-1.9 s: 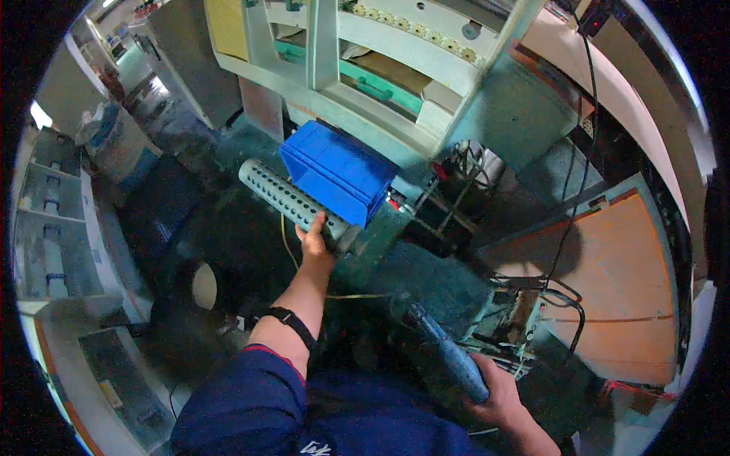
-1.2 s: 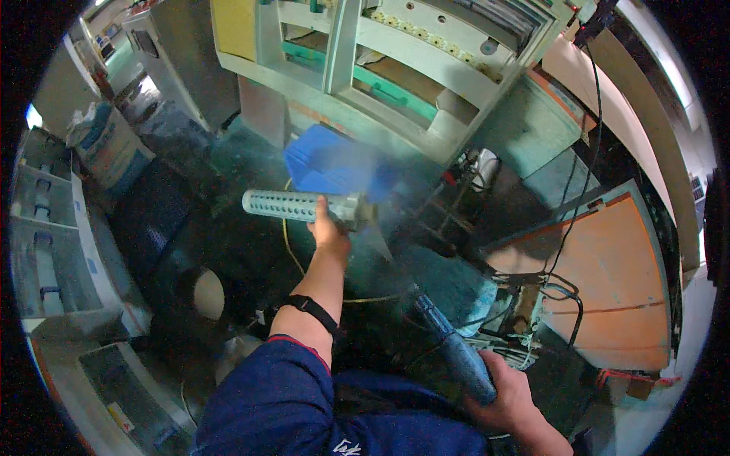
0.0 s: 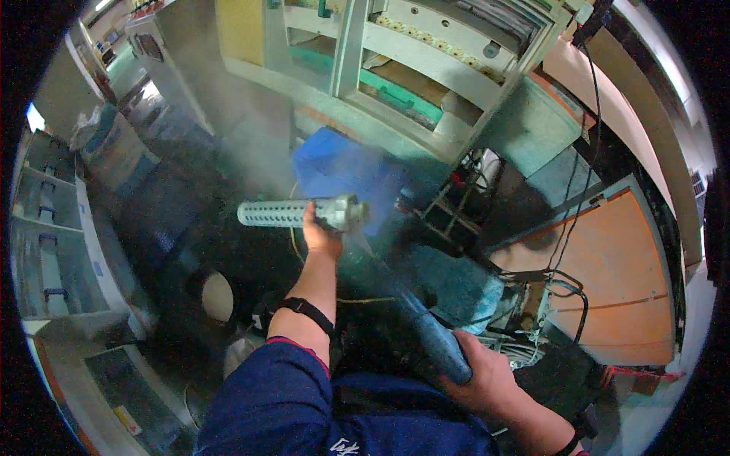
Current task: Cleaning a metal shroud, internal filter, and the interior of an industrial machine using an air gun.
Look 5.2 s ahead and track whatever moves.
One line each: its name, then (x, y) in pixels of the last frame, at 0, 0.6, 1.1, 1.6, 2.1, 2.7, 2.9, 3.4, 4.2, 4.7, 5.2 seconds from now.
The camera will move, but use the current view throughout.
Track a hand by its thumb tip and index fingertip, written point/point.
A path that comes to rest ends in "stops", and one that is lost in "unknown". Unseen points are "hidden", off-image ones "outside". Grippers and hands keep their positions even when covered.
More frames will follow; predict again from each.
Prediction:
perforated grey cylindrical shroud: (292, 214) (294, 180) (316, 207) (311, 208) (297, 193) (297, 183) (294, 189) (302, 184) (274, 170) (307, 188) (313, 207)
blue spray gun: (435, 337) (455, 345) (444, 339) (431, 331) (427, 341) (424, 332) (420, 333) (404, 329) (438, 325) (441, 325) (434, 314)
grey screw cap: (354, 213) (335, 240) (343, 263) (326, 271) (321, 263) (322, 260) (321, 264) (338, 254) (310, 243) (316, 268) (317, 288)
left hand: (310, 203)/(320, 198) (311, 207)/(314, 203) (314, 213)/(329, 215) (304, 217)/(316, 217) (300, 211)/(310, 211) (298, 207)/(302, 202) (292, 204)/(299, 202) (303, 202)/(312, 196) (291, 202)/(284, 191) (300, 206)/(306, 193) (300, 215)/(318, 222)
right hand: (445, 379)/(455, 334) (466, 386)/(472, 340) (460, 380)/(467, 331) (454, 380)/(462, 328) (452, 390)/(455, 342) (444, 373)/(448, 327) (444, 375)/(446, 330) (431, 376)/(431, 332) (457, 365)/(457, 322) (462, 367)/(462, 319) (457, 363)/(461, 311)

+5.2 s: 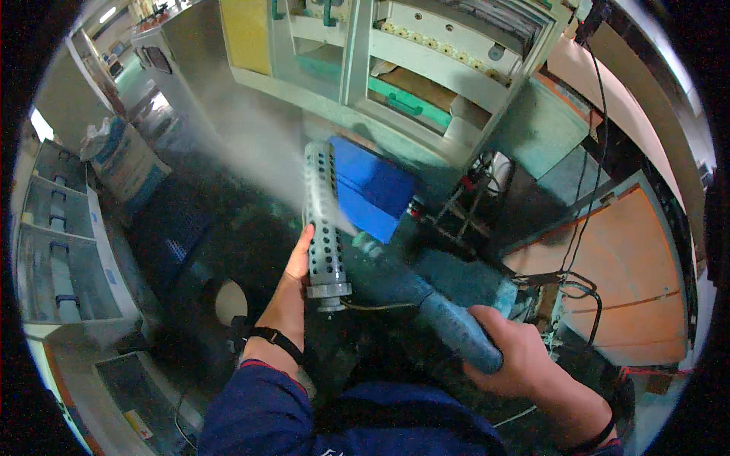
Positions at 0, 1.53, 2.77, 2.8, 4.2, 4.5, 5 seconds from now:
perforated grey cylindrical shroud: (323, 214) (322, 229) (391, 353) (407, 370) outside outside outside
blue spray gun: (447, 318) (483, 348) hidden hidden hidden hidden hidden
grey screw cap: (330, 295) (338, 281) (423, 354) (439, 367) outside outside outside
left hand: (310, 223)/(328, 230) (310, 217)/(332, 217) (377, 360)/(390, 342) (378, 362)/(392, 343) outside outside outside
right hand: (470, 366)/(473, 314) (503, 391)/(502, 343) (498, 356)/(491, 324) (479, 379)/(468, 349) outside outside outside

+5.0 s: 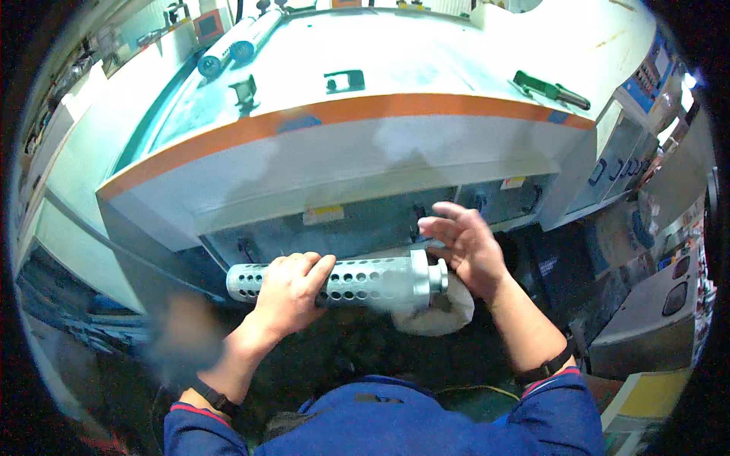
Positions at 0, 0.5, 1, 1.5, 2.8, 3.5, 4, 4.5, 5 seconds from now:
perforated grey cylindrical shroud: (325, 283) (336, 197) (364, 118) (356, 88) (379, 69) (343, 110) (357, 158) (373, 238) (330, 284)
grey screw cap: (428, 278) (453, 195) (475, 94) (464, 58) (455, 54) (444, 50) (449, 58) stops
blue-grey mesh filter tube: hidden hidden hidden hidden hidden hidden hidden (436, 210) (425, 271)
left hand: (322, 302)/(332, 261) (326, 229)/(344, 170) (361, 152)/(369, 88) (356, 123)/(349, 62) (379, 100)/(358, 55) (350, 162)/(319, 103) (360, 208)/(334, 147) (365, 271)/(362, 216) (321, 312)/(331, 263)
right hand: (471, 207)/(436, 213) (455, 159)/(432, 154) (476, 115)/(454, 48) (461, 88)/(455, 32) (454, 70)/(440, 35) (448, 51)/(441, 38) (458, 50)/(457, 29) (447, 233)/(439, 234) (450, 291)/(457, 296)

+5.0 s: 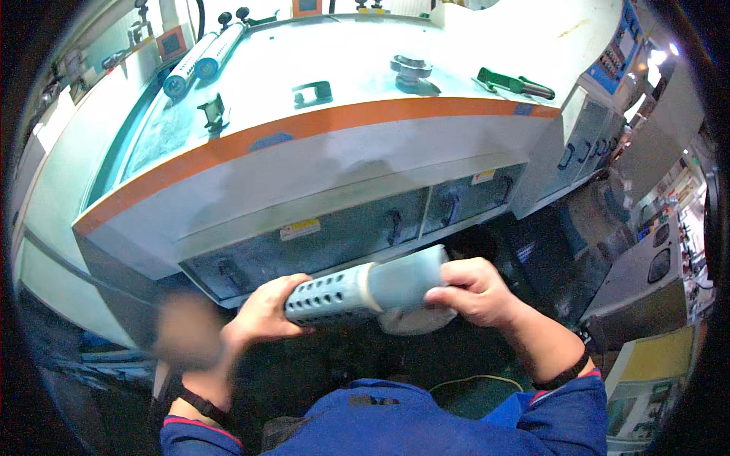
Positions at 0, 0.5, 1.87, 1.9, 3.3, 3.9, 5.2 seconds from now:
perforated grey cylindrical shroud: (314, 301) (309, 308) (407, 357) (407, 358) (434, 426) (425, 428) (423, 426)
blue-grey mesh filter tube: (401, 280) (488, 273) (407, 319) stops
left hand: (309, 328)/(312, 281) (320, 339)/(306, 299) (404, 355)/(418, 329) (405, 357)/(422, 332) (445, 447)/(432, 439) (431, 443)/(427, 438) (433, 432)/(425, 437)
right hand: (427, 297)/(434, 301) (525, 272)/(521, 275) (439, 338)/(428, 334) (439, 344)/(430, 337) outside outside outside

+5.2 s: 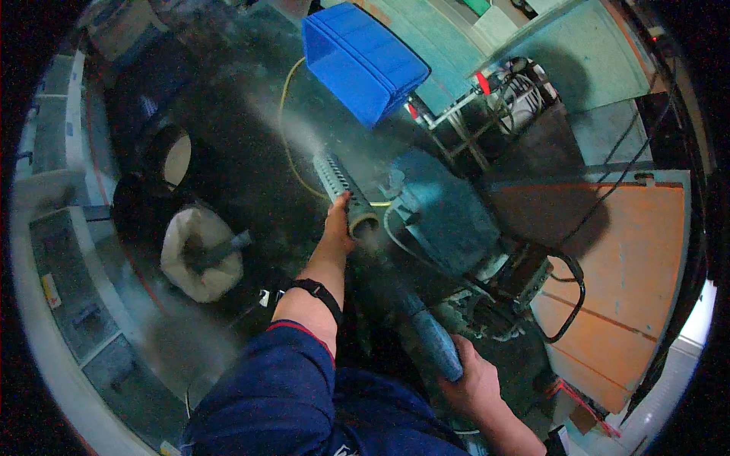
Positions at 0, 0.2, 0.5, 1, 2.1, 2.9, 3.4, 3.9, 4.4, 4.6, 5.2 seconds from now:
perforated grey cylindrical shroud: (346, 195) (347, 198) (341, 197) (341, 187) (262, 232) (265, 196) (257, 180) (254, 185) stops
blue spray gun: (431, 336) (430, 334) (435, 330) (435, 333) (483, 18) hidden hidden hidden hidden hidden hidden
blue-grey mesh filter tube: (224, 251) (224, 251) (224, 251) (224, 251) (224, 251) (224, 251) (224, 251) (224, 251) (239, 243) (218, 244) (205, 293)
left hand: (343, 193)/(355, 198) (349, 193)/(359, 196) (345, 196)/(350, 199) (338, 189)/(354, 193) (266, 229)/(257, 230) (268, 205)/(258, 211) (269, 181)/(255, 179) (255, 232)/(241, 225) (244, 251)/(240, 236) (232, 251)/(217, 236) (225, 287)/(201, 284)
right hand: (442, 377)/(455, 339) (440, 375)/(454, 336) (442, 368)/(458, 331) (441, 377)/(458, 334) (490, 42)/(502, 26) (486, 13)/(490, 10) (497, 23)/(502, 18) (429, 40)/(433, 31) (455, 33)/(456, 24) (487, 22)/(488, 12) (449, 76)/(454, 53)

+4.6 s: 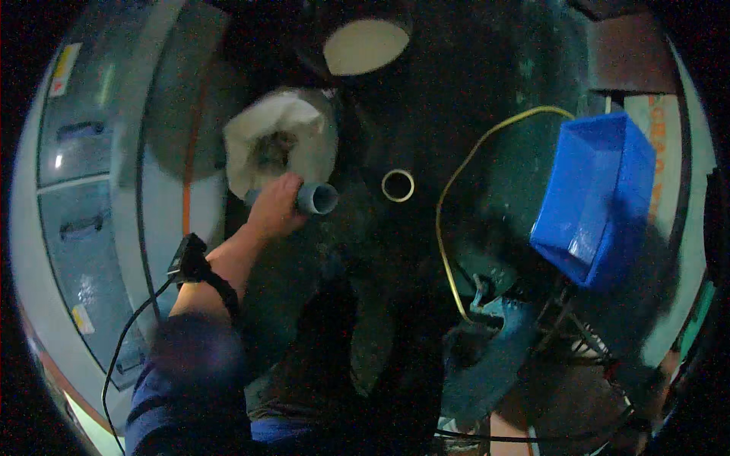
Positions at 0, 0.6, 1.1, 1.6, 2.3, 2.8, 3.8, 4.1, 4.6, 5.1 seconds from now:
blue spray gun: hidden hidden (279, 320) (269, 315) (258, 308) (258, 322) (243, 314) (245, 309) (249, 308) (242, 292)
blue-grey mesh filter tube: (294, 198) (232, 241) (217, 260) (226, 280) (227, 278) (226, 275) (219, 256) (228, 238) (221, 233) (211, 219)
left hand: (301, 215)/(303, 182) (253, 255)/(233, 219) (226, 274)/(210, 252) (226, 255)/(217, 246) (219, 254)/(209, 243) (212, 250)/(203, 246) (202, 235)/(207, 236) (204, 236)/(210, 237) (199, 233)/(199, 236) (191, 231)/(190, 232)
right hand: (671, 328)/(680, 322) (599, 433)/(625, 416) (288, 357)/(293, 327) (282, 339)/(278, 310) (268, 335)/(267, 305) (273, 348)/(268, 314) (265, 339)/(255, 306) (266, 333)/(255, 303) (272, 332)/(262, 302) (262, 313)/(255, 285)

